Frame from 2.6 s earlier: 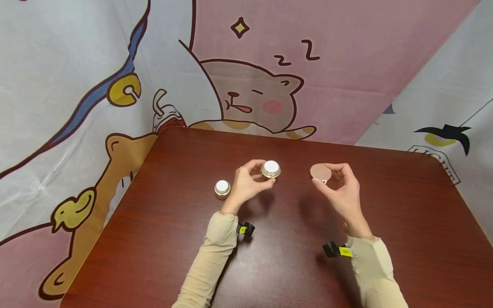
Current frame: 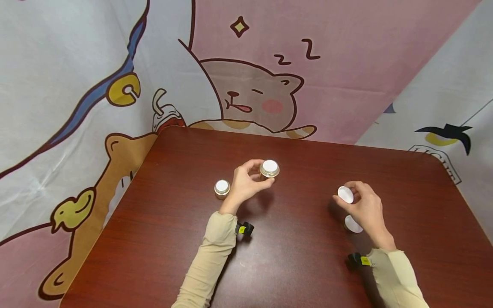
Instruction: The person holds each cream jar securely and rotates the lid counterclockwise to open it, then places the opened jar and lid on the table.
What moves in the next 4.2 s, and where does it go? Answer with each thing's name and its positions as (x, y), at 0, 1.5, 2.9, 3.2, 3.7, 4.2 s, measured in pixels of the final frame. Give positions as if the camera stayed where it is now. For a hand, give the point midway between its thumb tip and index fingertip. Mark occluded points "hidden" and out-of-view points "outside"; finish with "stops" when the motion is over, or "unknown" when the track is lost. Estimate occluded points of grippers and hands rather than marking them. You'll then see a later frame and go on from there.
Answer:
small gold cream jar with white top: (270, 169) (270, 170) (257, 173) (257, 178) (257, 182) (257, 182)
left hand: (275, 173) (275, 174) (263, 178) (263, 182) (262, 186) (262, 186)
right hand: (347, 195) (341, 201) stops

